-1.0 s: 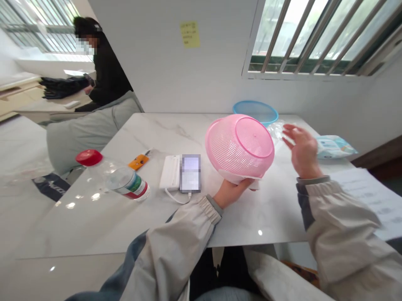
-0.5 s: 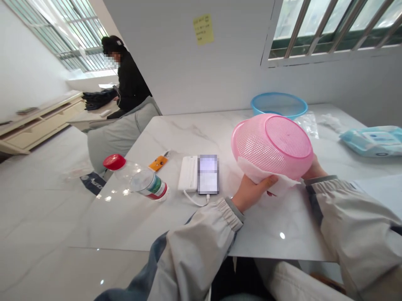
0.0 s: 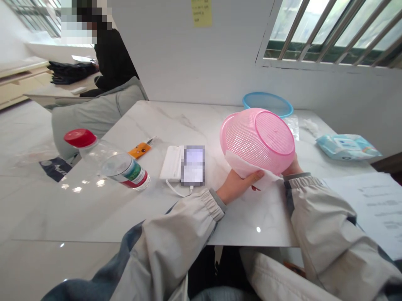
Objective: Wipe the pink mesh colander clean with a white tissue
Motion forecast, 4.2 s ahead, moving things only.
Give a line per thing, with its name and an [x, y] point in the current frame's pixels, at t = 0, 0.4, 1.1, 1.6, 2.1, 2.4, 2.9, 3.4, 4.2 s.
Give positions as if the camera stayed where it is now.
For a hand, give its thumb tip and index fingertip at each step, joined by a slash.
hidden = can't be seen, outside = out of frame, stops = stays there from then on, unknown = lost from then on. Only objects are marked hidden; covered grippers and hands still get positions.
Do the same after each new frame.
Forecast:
pink mesh colander: [258, 141] [259, 141] [260, 138] [260, 138] [262, 137] [264, 138] [261, 141] [258, 140] [223, 133]
white tissue: [247, 168] [247, 167] [245, 156] [246, 156] [245, 153] [250, 160] [247, 167] [243, 171] [239, 165]
left hand: [266, 171]/[261, 172] [267, 171]/[260, 168] [250, 156]/[247, 161] [252, 159]/[249, 162] [253, 158]/[249, 163] [263, 166]/[261, 170] [270, 178]/[267, 177] [269, 184]/[264, 176] [250, 164]/[246, 168]

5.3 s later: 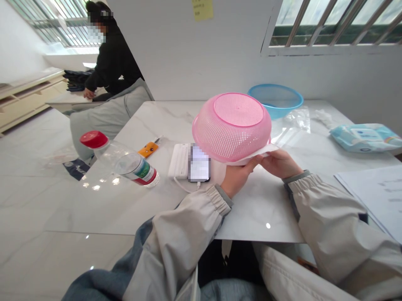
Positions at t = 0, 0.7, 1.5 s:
pink mesh colander: [232, 128] [249, 119] [263, 133]
left hand: [262, 154]/[253, 165] [269, 158]/[260, 170] [252, 166]/[249, 173]
right hand: [263, 149]/[255, 148] [265, 145]/[256, 153] [282, 136]/[279, 134]

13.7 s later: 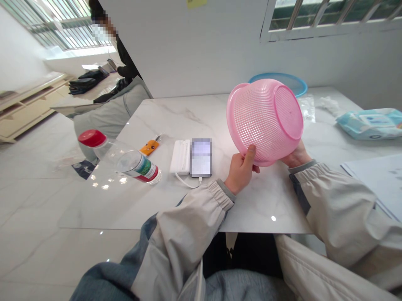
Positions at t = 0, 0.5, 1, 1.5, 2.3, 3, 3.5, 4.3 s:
left hand: [253, 143]/[259, 171] [259, 149]/[263, 172] [262, 150]/[264, 172] [256, 147]/[264, 173] [258, 149]/[272, 169] [276, 162]/[276, 167] stops
right hand: [284, 123]/[282, 121] [289, 122]/[280, 122] [291, 121]/[282, 120] [293, 121]/[279, 119] unknown

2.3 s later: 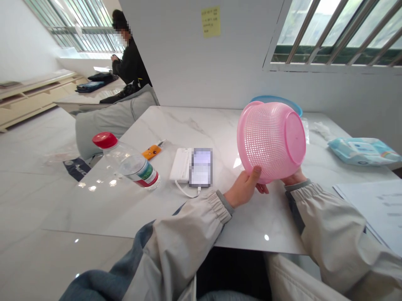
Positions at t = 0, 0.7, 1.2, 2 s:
pink mesh colander: [271, 141] [263, 139] [270, 137] [269, 137]
left hand: [258, 164]/[270, 185] [274, 178]/[274, 183] stops

